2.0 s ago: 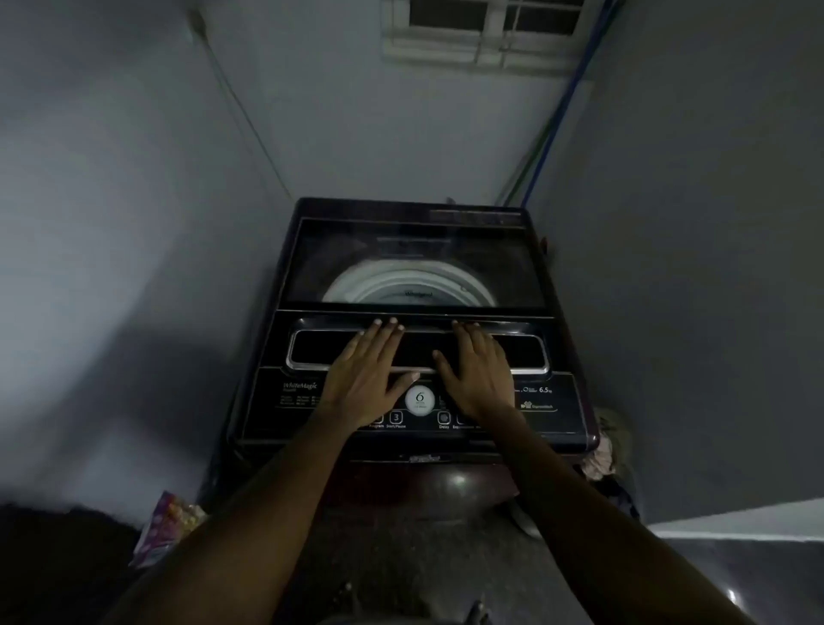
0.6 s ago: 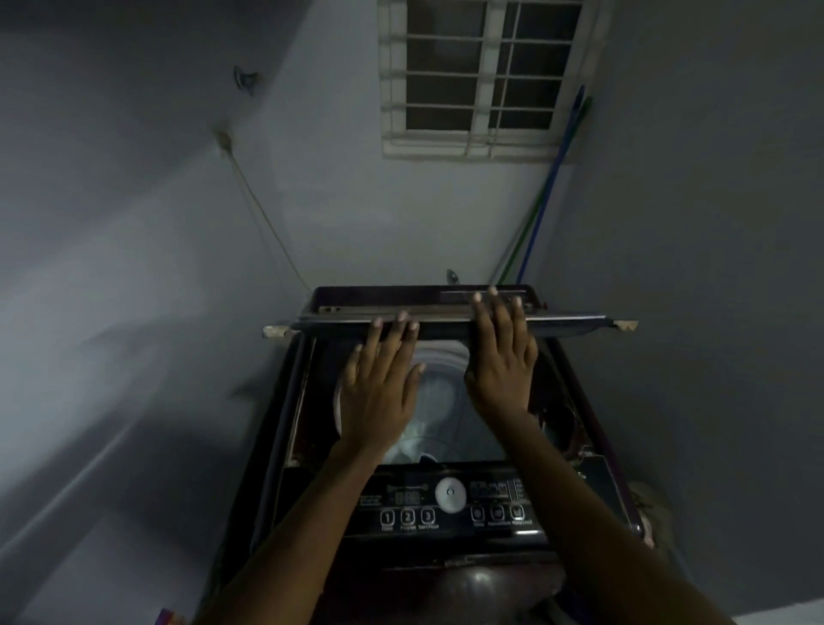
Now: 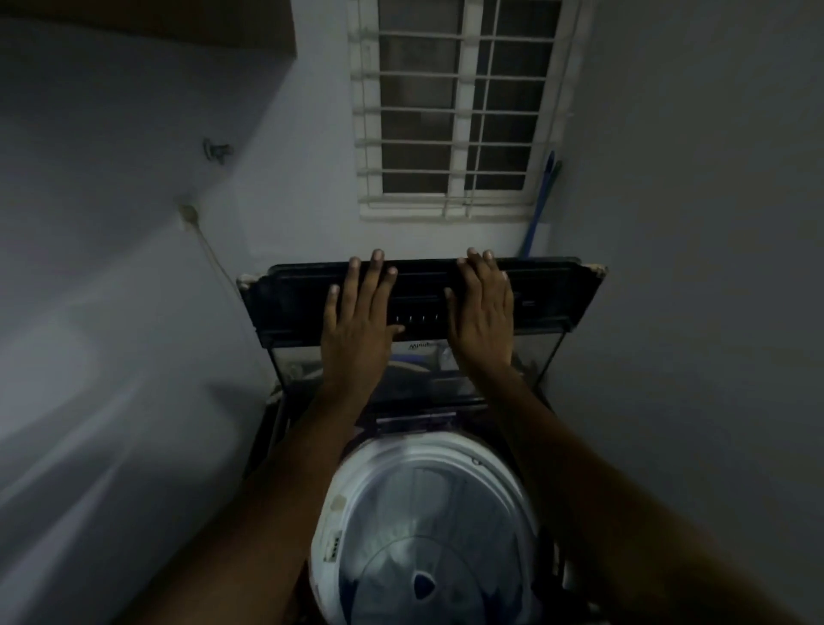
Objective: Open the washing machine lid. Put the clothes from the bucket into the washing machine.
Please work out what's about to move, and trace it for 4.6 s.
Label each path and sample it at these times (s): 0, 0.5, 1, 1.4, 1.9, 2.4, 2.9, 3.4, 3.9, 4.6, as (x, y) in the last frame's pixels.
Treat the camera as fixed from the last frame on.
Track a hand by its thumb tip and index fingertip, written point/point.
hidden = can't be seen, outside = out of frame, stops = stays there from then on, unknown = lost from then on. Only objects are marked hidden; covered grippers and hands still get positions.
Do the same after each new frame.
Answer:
black-framed glass washing machine lid: (420, 332) (414, 307) stops
left hand: (397, 327)/(381, 265) (387, 300)/(377, 238) (389, 288)/(377, 230) (392, 291)/(386, 238) (417, 344)/(399, 309) (464, 519)/(443, 459) outside/(620, 586) outside outside outside
right hand: (453, 289)/(465, 260) (420, 274)/(446, 235) (417, 270)/(438, 231) (436, 267)/(446, 229) (457, 328)/(466, 292) (513, 504)/(528, 447) outside/(721, 593) outside outside outside

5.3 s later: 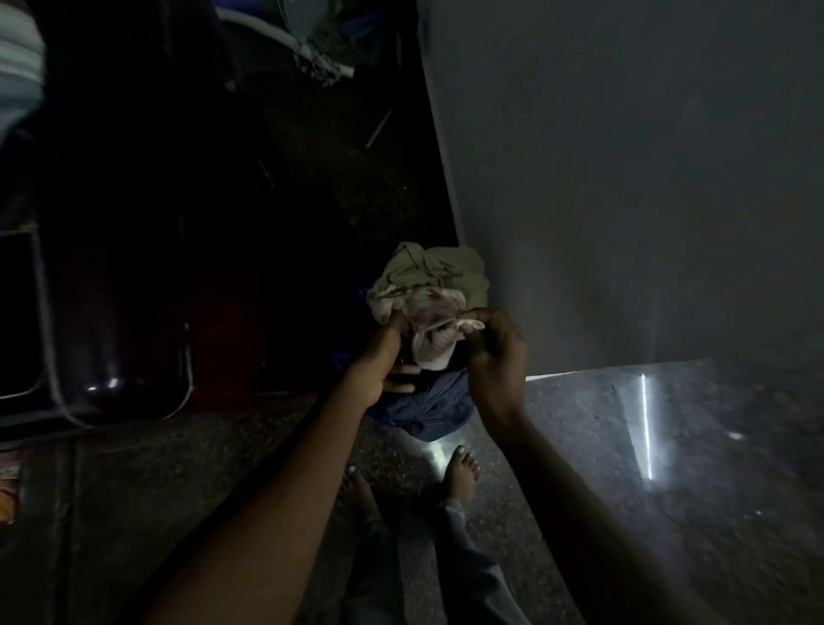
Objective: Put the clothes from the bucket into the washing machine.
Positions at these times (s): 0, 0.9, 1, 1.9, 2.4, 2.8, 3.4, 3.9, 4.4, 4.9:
pink striped garment with red flowers: (427, 322) (438, 327) (432, 305) (368, 66) outside outside outside (40, 228) stops
right hand: (468, 327)/(459, 321) (452, 381)/(474, 327) (453, 330)/(461, 301) outside outside outside outside outside (116, 4)/outside (397, 168)/(383, 161)

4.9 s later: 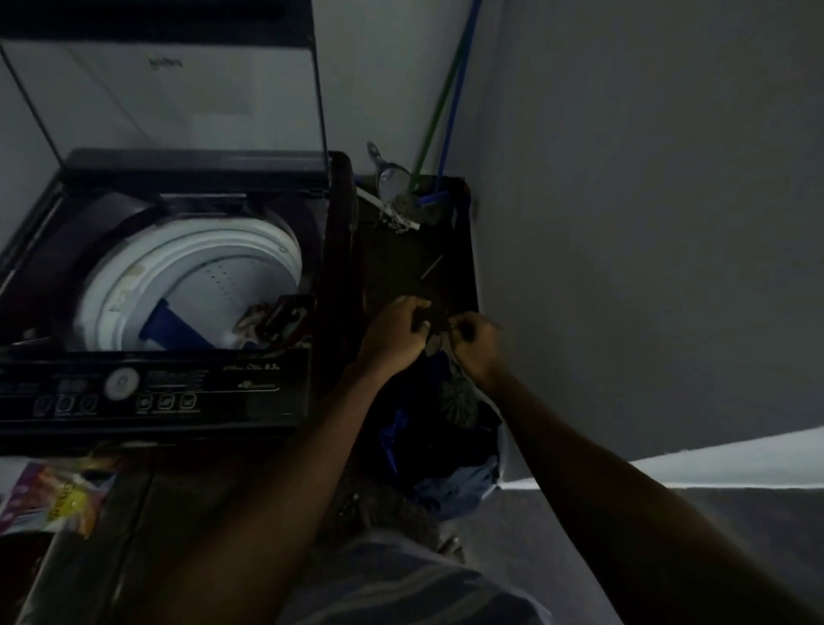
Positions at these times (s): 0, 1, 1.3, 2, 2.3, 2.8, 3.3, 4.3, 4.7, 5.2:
olive green garment: (457, 397) (449, 397) (460, 384) (482, 340) (431, 339) (253, 248) (148, 224) (153, 334) hidden hidden
left hand: (425, 319)/(428, 299) (426, 411)/(429, 398) (449, 413)/(444, 377) (482, 299)/(505, 275) (378, 285)/(412, 270) (266, 263)/(258, 206) (153, 208)/(146, 177) (249, 283)/(261, 262) (402, 372)/(411, 348) (451, 449)/(454, 429)

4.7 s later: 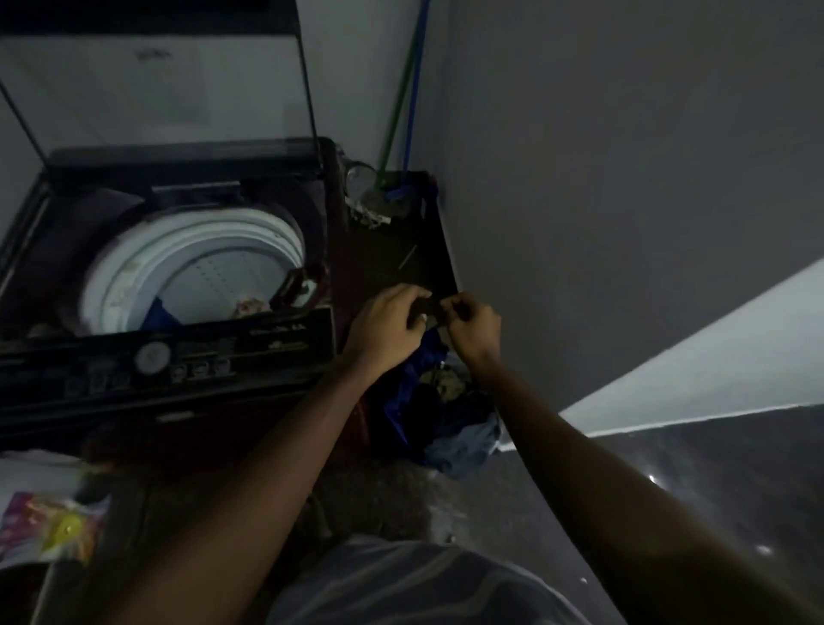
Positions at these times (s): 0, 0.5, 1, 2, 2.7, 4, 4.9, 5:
blue-grey striped shirt: (461, 450) (461, 450) (454, 459) (470, 395) (455, 318) (443, 251) (250, 204) (236, 211)
left hand: (423, 313)/(427, 292) (467, 388)/(466, 371) (444, 438)/(440, 413) (459, 361)/(469, 347) (415, 275)/(432, 231) (404, 207)/(360, 176) (191, 165)/(162, 132) (175, 174)/(144, 140)
right hand: (453, 309)/(443, 308) (499, 385)/(493, 377) (473, 440)/(467, 430) (487, 357)/(485, 349) (500, 327)/(492, 313) (523, 246)/(529, 253) (268, 257)/(291, 212) (296, 252)/(303, 233)

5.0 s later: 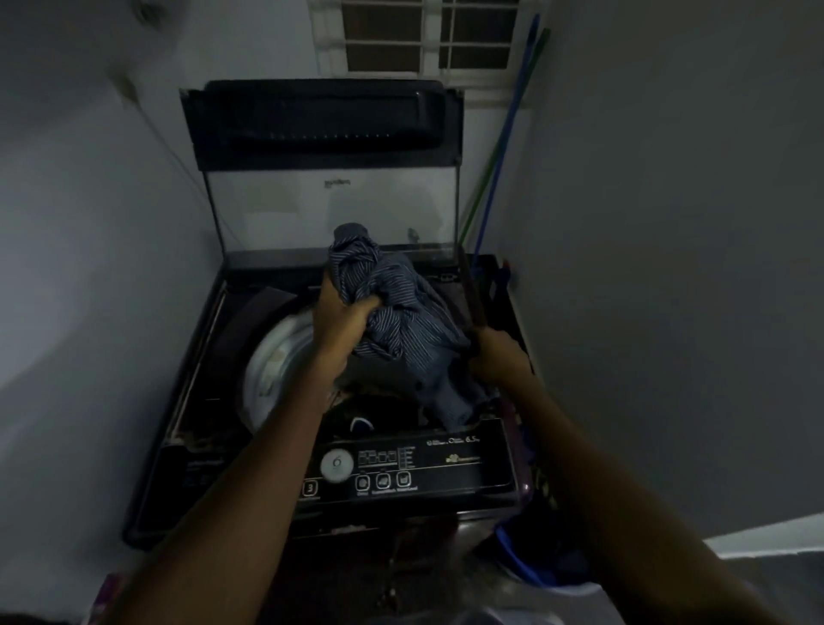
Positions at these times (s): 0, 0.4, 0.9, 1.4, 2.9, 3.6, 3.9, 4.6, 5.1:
blue-grey striped shirt: (399, 316) (363, 326) (382, 401) stops
dark navy trousers: (547, 541) (547, 541) (547, 541) (547, 541) (553, 539) (623, 506) (650, 485) (670, 455) (648, 450)
left hand: (383, 293)/(353, 262) (346, 317)/(312, 279) (367, 358)/(357, 336) (509, 371)/(492, 340) (545, 550)/(538, 539) (621, 472)/(614, 471) (670, 436)/(663, 437) (654, 441)/(647, 415) (669, 405)/(685, 375)
right hand: (463, 359)/(463, 339) (376, 317)/(376, 295) (422, 355)/(415, 343) (538, 362)/(526, 350) (585, 544)/(577, 534) (672, 495)/(663, 487) (690, 480)/(691, 439) (744, 386)/(747, 389) (700, 400)/(692, 389)

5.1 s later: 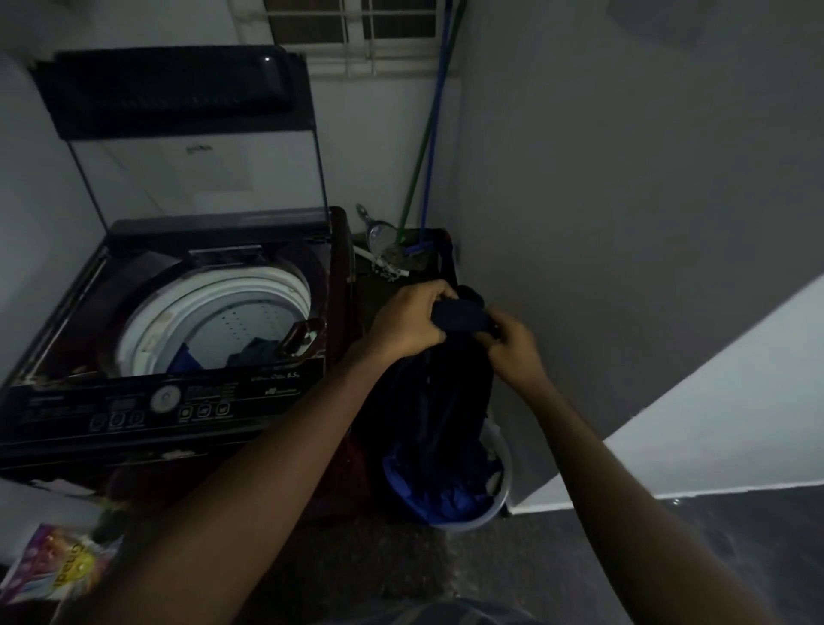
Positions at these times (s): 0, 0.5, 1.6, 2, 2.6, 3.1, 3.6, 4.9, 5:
dark navy trousers: (448, 380) (451, 389) (458, 350) (468, 288) (411, 310) (394, 284) (422, 311) (394, 263) (377, 260)
left hand: (440, 334)/(454, 307) (414, 311)/(434, 299) (458, 252)/(467, 249) (441, 301)/(435, 308) (402, 249)/(400, 258) (347, 221)/(341, 221) (438, 332)/(381, 278) (389, 277)/(346, 239) (374, 273)/(335, 244)
right hand: (474, 330)/(469, 321) (475, 362)/(481, 319) (438, 346)/(444, 308) (458, 281)/(485, 252) (459, 296)/(451, 282) (490, 347)/(481, 349) (436, 295)/(416, 266) (436, 245)/(422, 231) (425, 255)/(405, 235)

